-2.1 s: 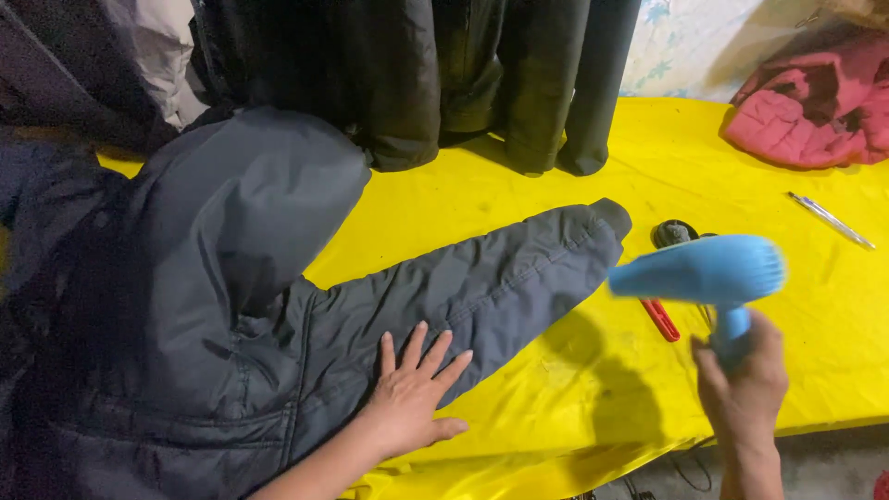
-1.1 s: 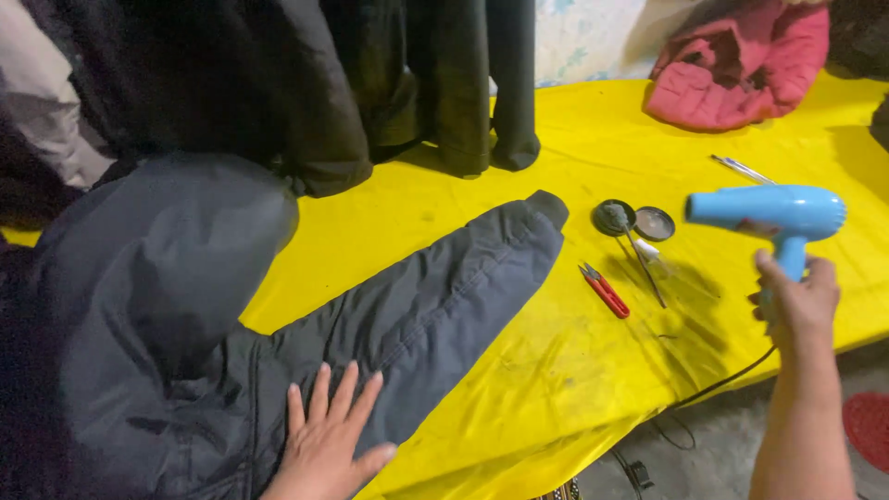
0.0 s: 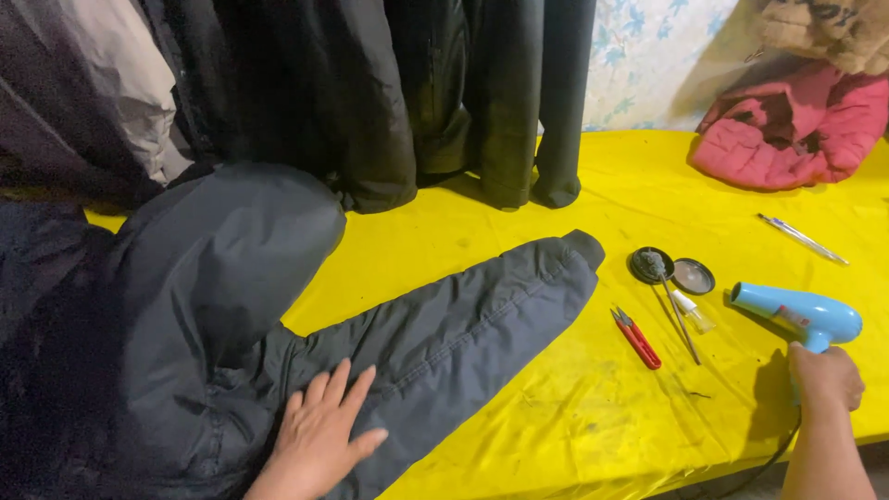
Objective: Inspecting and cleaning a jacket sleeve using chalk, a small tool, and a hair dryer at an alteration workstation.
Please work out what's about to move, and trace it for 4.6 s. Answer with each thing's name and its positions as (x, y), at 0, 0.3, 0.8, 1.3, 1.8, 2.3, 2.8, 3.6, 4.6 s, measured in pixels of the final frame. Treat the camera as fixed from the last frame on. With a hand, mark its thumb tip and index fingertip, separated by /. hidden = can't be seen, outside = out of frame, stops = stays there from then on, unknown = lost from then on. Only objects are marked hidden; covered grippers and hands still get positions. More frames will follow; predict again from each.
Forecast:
stick dauber with grey cloth tip: (674, 306) (674, 306) (674, 306) (674, 306) (674, 306) (674, 306) (674, 306) (669, 288) (585, 309)
left hand: (384, 430)/(374, 371) (409, 397)/(390, 324) (415, 390)/(394, 320) (366, 341)/(337, 346) (417, 365)/(425, 318) (499, 404)/(497, 336) (489, 415)/(484, 346) (490, 357)/(482, 319) (498, 378)/(471, 316)
right hand: (795, 346)/(814, 367) (648, 282)/(679, 254) (520, 270)/(521, 247) (590, 243)/(593, 242) (577, 264)/(579, 243) (555, 270)/(559, 255) (509, 290)/(518, 266) (675, 296)/(677, 290) (599, 322)/(580, 303)

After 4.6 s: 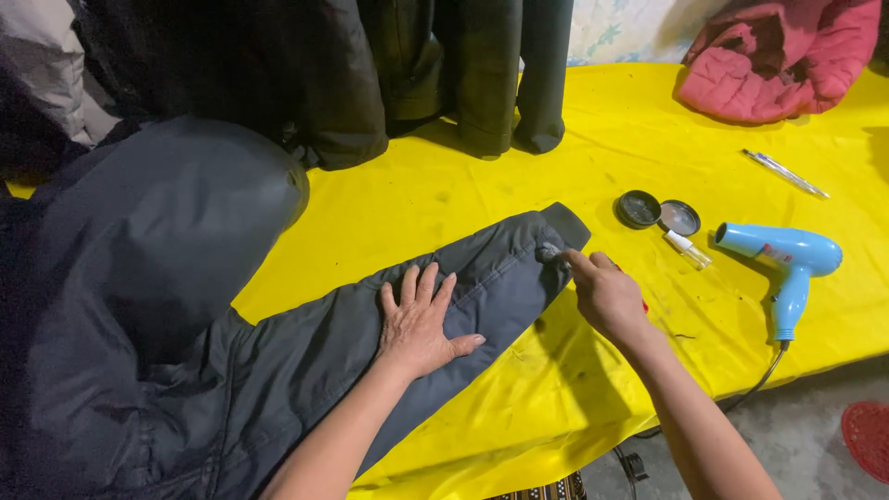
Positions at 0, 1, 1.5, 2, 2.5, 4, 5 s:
stick dauber with grey cloth tip: (569, 264) (540, 243) (522, 235) (467, 256) (523, 249) (540, 329) (535, 310)
right hand: (582, 274)/(562, 255) (545, 256)/(531, 225) (525, 245)/(511, 222) (466, 264)/(452, 246) (531, 267)/(511, 251) (547, 340)/(524, 313) (537, 324)/(519, 305)

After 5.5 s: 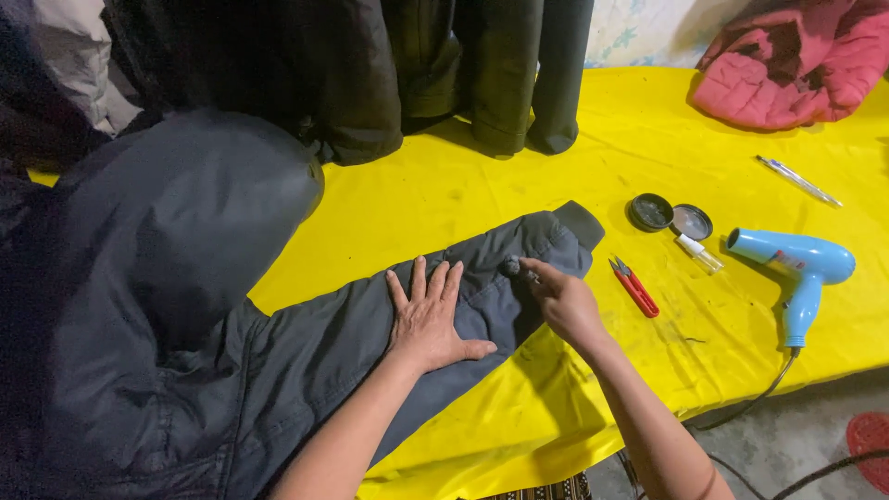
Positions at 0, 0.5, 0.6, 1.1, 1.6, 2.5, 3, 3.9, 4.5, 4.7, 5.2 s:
stick dauber with grey cloth tip: (531, 276) (491, 286) (490, 313) (469, 277) (489, 311) (544, 317) (545, 292) (495, 251) (536, 246) (560, 263) (545, 321)
left hand: (492, 346)/(459, 263) (491, 348)/(448, 250) (487, 351)/(448, 250) (483, 348)/(437, 243) (465, 306)/(420, 239) (499, 345)/(466, 274) stops
right hand: (534, 288)/(520, 262) (495, 292)/(483, 284) (493, 315)/(476, 308) (460, 283)/(445, 274) (483, 314)/(471, 308) (549, 328)/(532, 322) (551, 299)/(532, 283) (498, 256)/(480, 239) (544, 265)/(528, 237) (565, 271)/(551, 247) (537, 331)/(519, 317)

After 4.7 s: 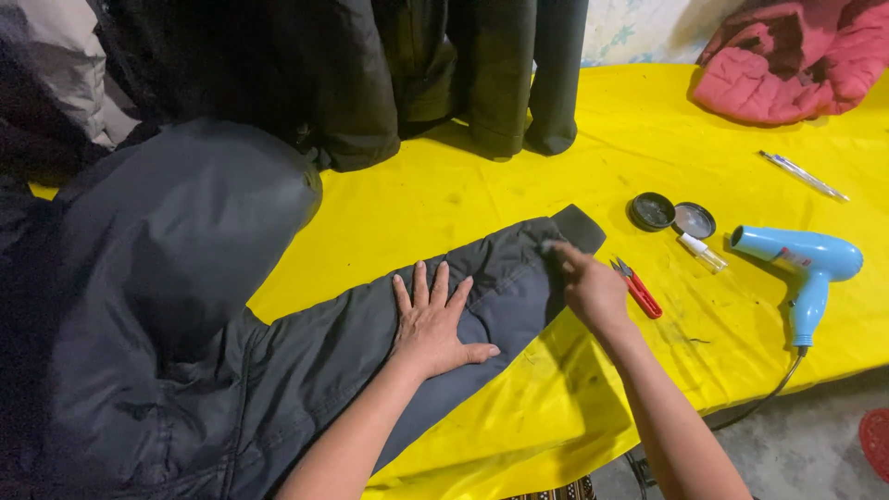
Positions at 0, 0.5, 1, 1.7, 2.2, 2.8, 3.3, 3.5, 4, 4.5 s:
stick dauber with grey cloth tip: (561, 264) (553, 326) (581, 312) (548, 308) (526, 271) (482, 262) (540, 306) (593, 279) (671, 215) (671, 228)
left hand: (499, 350)/(466, 280) (500, 351)/(466, 278) (496, 343)/(466, 278) (494, 343)/(467, 277) (495, 344)/(459, 269) (497, 346)/(442, 268) stops
right hand: (567, 272)/(552, 248) (539, 334)/(521, 320) (578, 326)/(564, 299) (538, 316)/(523, 293) (524, 277)/(509, 260) (473, 273)/(463, 262) (528, 317)/(507, 307) (599, 288)/(572, 272) (684, 234)/(667, 207) (676, 244)/(667, 201)

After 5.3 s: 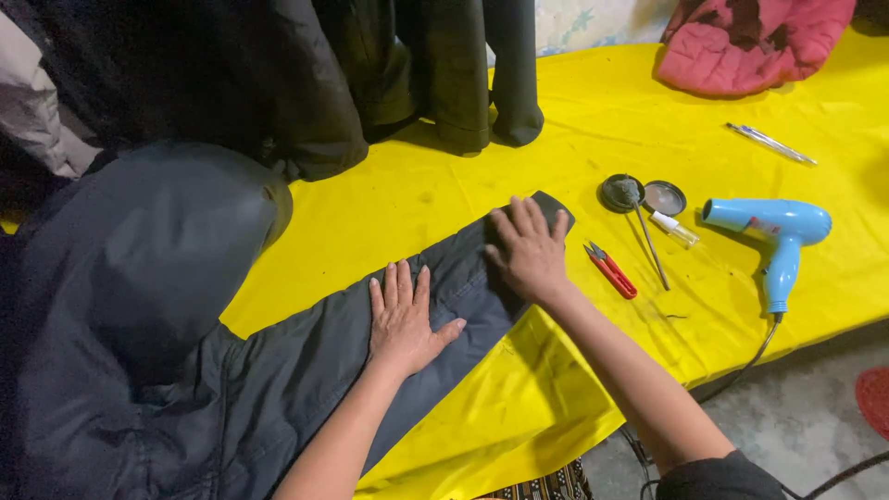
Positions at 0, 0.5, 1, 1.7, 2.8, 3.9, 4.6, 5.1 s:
small clear spray bottle with white cap: (674, 229) (674, 229) (661, 221) (557, 238) (482, 233) (479, 227) (616, 216) (636, 230)
left hand: (463, 319)/(424, 270) (462, 319)/(422, 270) (465, 321)/(422, 266) (467, 322)/(423, 269) (474, 324)/(425, 269) (473, 323)/(424, 269) (471, 326)/(423, 272) (441, 306)/(445, 281)
right hand: (487, 246)/(491, 212) (578, 239)/(583, 209) (666, 230)/(668, 224) (547, 246)/(540, 223) (465, 241)/(463, 234) (467, 232)/(466, 222) (603, 221)/(605, 202) (640, 219)/(659, 195)

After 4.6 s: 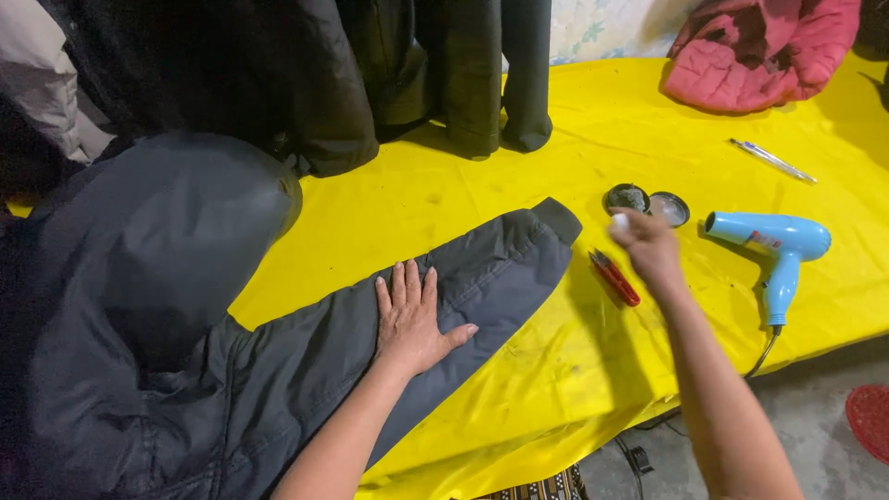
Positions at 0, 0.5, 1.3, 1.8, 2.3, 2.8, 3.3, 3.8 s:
dark grey padded jacket: (264, 389) (264, 389) (264, 389) (257, 389) (264, 384) (241, 383) (268, 388) (266, 387)
small clear spray bottle with white cap: (622, 225) (642, 239) (675, 262) stops
left hand: (476, 327)/(430, 271) (447, 306)/(451, 282) (404, 317)/(384, 278) (426, 388)/(401, 341) (371, 422)/(376, 377) (278, 305)/(290, 305) (393, 452)/(401, 395) (394, 337)/(379, 288)
right hand: (609, 229)/(611, 211) (644, 230)/(664, 206) (486, 254)/(482, 228) (518, 232)/(528, 201) (546, 221)/(551, 205) (552, 168)/(548, 166) (528, 243)/(530, 216) (433, 349)/(420, 311)

